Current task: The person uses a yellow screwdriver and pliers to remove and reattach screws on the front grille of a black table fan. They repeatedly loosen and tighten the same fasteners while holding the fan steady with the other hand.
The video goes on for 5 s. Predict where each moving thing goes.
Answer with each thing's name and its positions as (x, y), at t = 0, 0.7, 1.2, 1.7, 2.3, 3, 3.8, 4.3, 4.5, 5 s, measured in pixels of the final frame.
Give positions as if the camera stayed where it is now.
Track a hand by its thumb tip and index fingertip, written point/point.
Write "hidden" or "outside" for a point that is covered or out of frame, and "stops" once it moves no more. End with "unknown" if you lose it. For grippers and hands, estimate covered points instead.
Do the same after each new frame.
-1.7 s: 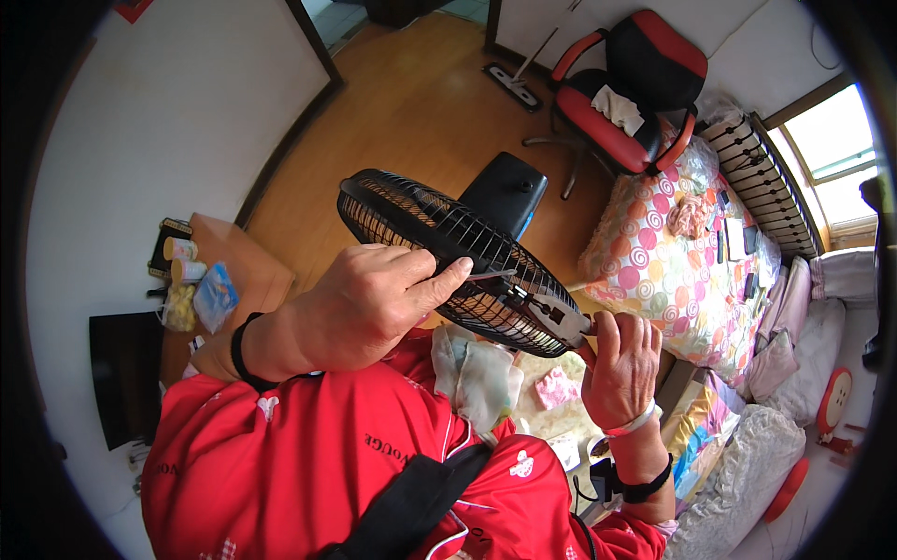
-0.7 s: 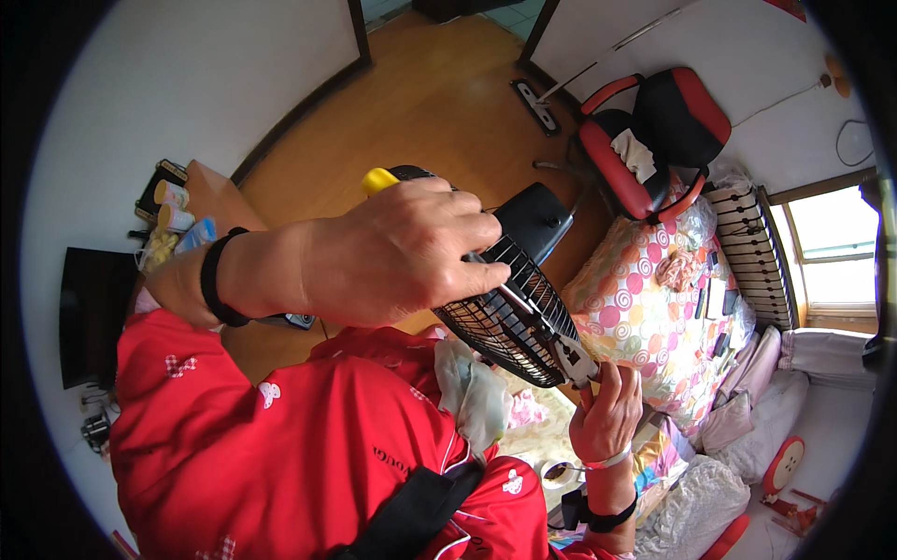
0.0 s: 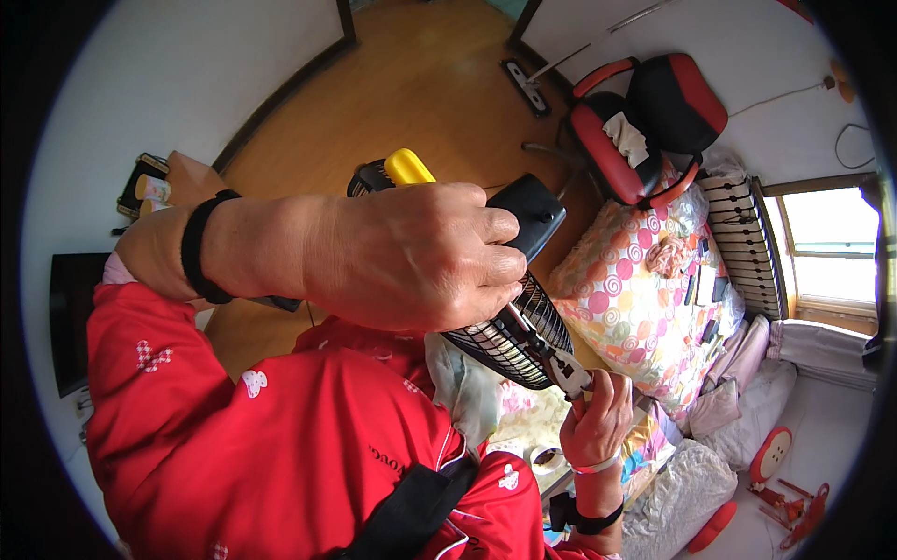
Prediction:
yellow-handled screwdriver: (442, 217) (453, 197) (446, 191) (432, 200) (429, 193) (450, 273) (466, 252) (455, 254) (446, 262) (455, 264)
orange-handled pliers: (577, 384) (587, 398) (585, 400) (579, 397) (570, 394) (558, 382) (555, 376) stops
left hand: (470, 301)/(471, 285) (458, 308)/(464, 286) (459, 307)/(458, 287) (461, 313)/(461, 296) (460, 313)/(474, 301) (441, 283)/(481, 292) (462, 284)/(502, 283) (452, 283)/(497, 279) (442, 282)/(476, 286) (454, 279)/(479, 289)
right hand: (584, 400)/(593, 365) (588, 415)/(596, 374) (587, 417)/(595, 378) (576, 412)/(592, 378) (574, 406)/(588, 376) (562, 395)/(580, 375) (555, 393)/(569, 372) stops

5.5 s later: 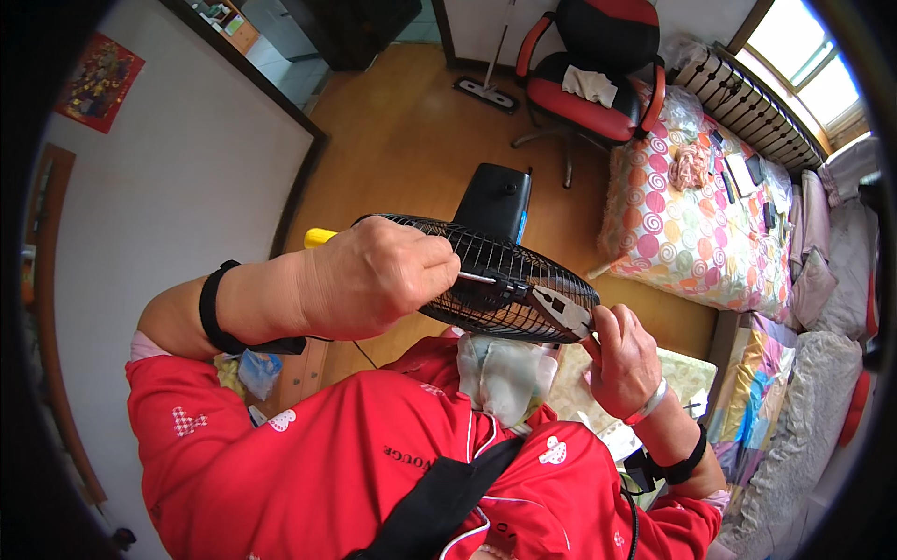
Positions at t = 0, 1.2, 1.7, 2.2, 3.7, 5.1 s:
left hand: (415, 282)/(450, 266) (443, 274)/(439, 272) (437, 281)/(439, 273) (427, 280)/(429, 275) (442, 272)/(447, 265) (439, 275)/(446, 275)
right hand: (593, 344)/(593, 314) (595, 340)/(598, 316) (592, 339)/(594, 313) (588, 341)/(593, 319) (577, 334)/(590, 308) (573, 339)/(583, 307)

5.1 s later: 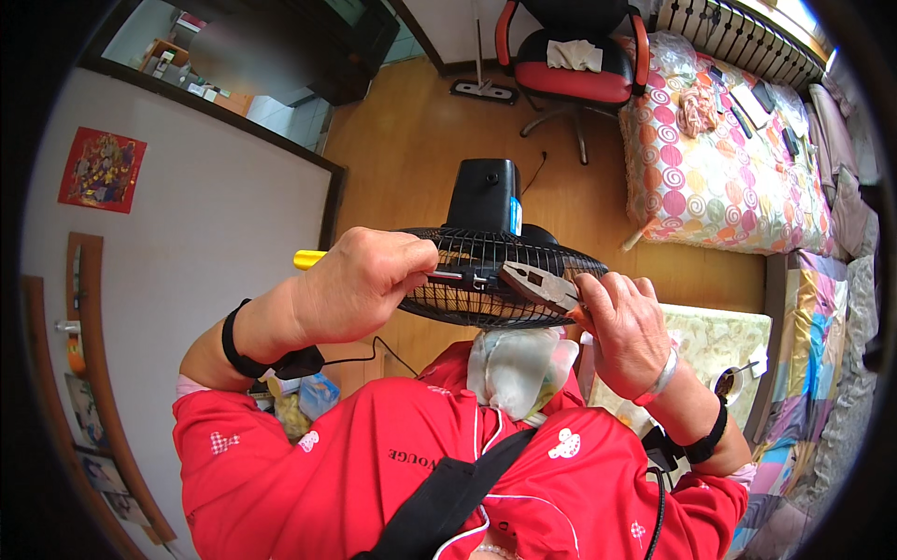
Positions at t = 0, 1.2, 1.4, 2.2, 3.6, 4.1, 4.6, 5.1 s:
orange-handled pliers: (565, 297) (630, 294) (618, 303) (637, 336) (654, 333) (637, 356) (630, 361) (615, 347)
left hand: (417, 275)/(419, 274) (417, 273)/(429, 266) (419, 273)/(429, 266) (414, 274)/(420, 266) (392, 360)/(415, 361) (459, 388)/(467, 391) (456, 386)/(467, 390) (429, 378)/(441, 384)
right hand: (581, 315)/(581, 280) (625, 348)/(608, 301) (617, 356)/(606, 310) (628, 373)/(611, 334) (629, 361)/(625, 332) (617, 388)/(615, 361) (614, 378)/(615, 364) (597, 364)/(615, 361)

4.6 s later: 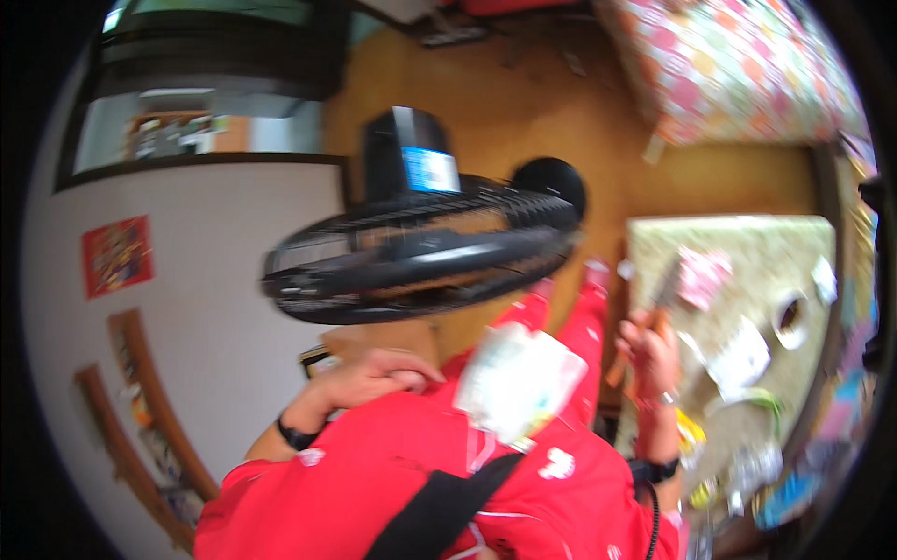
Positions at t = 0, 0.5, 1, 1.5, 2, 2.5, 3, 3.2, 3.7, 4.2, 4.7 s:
yellow-handled screwdriver: hidden hidden hidden (316, 393) (357, 360) (330, 348) (298, 279) (292, 240) (283, 216) (281, 329) (301, 337)
orange-handled pliers: (652, 315) (653, 283) (664, 276) (652, 288) stops
left hand: (418, 380)/(437, 382) (418, 365)/(434, 369) (417, 364)/(430, 366) (308, 362)/(340, 371) (340, 366)/(351, 344) (344, 358)/(351, 362) (302, 254)/(303, 258) (297, 222)/(297, 225) (309, 129)/(307, 132) (342, 139)/(351, 141) (460, 291)/(469, 313)
right hand: (638, 336)/(639, 316) (637, 305)/(658, 299) (656, 298)/(676, 285) (440, 405)/(436, 372) (362, 370)/(369, 363) (319, 362)/(347, 356) (296, 290)/(303, 292) (289, 252)/(294, 254) (274, 225)/(284, 219) (272, 322)/(290, 320) (283, 325)/(308, 339)

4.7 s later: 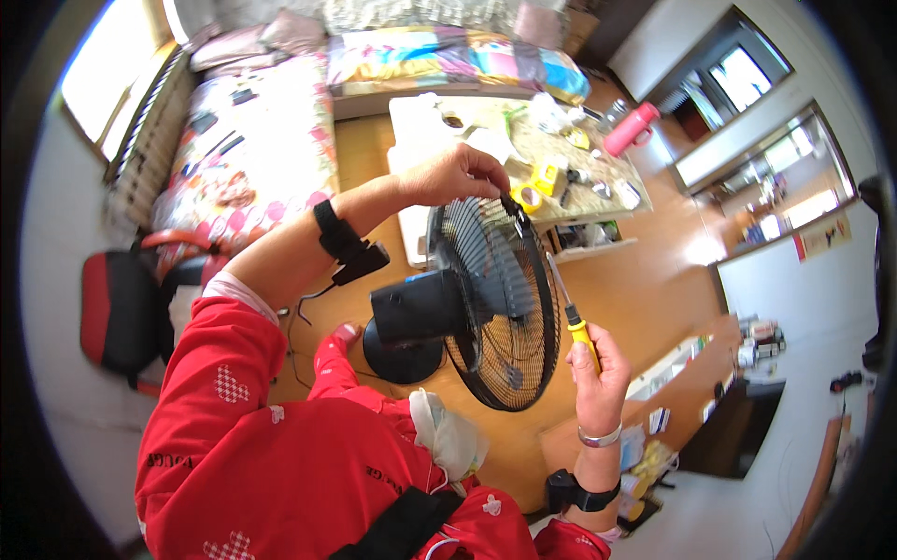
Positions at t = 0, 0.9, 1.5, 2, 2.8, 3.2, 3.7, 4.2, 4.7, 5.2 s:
yellow-handled screwdriver: (575, 319) (559, 316) (563, 323) (554, 325) (555, 323) (550, 323) (555, 314) (555, 321) (553, 306) (548, 307)
left hand: (492, 199)/(501, 195) (522, 232)/(528, 231) (519, 239)/(528, 235) (518, 237)/(522, 235) (515, 237)/(516, 233) (516, 238)/(518, 234) (511, 237)/(513, 228) (510, 238)/(515, 233) (508, 232)/(506, 226) (507, 231)/(506, 227)
right hand: (575, 343)/(574, 323) (556, 343)/(573, 316) (562, 348)/(580, 314) (545, 348)/(567, 324) (547, 342)/(569, 331) (543, 342)/(565, 329) (556, 339)/(569, 321) (558, 336)/(558, 341) (559, 330)/(571, 317) (554, 325)/(564, 321)

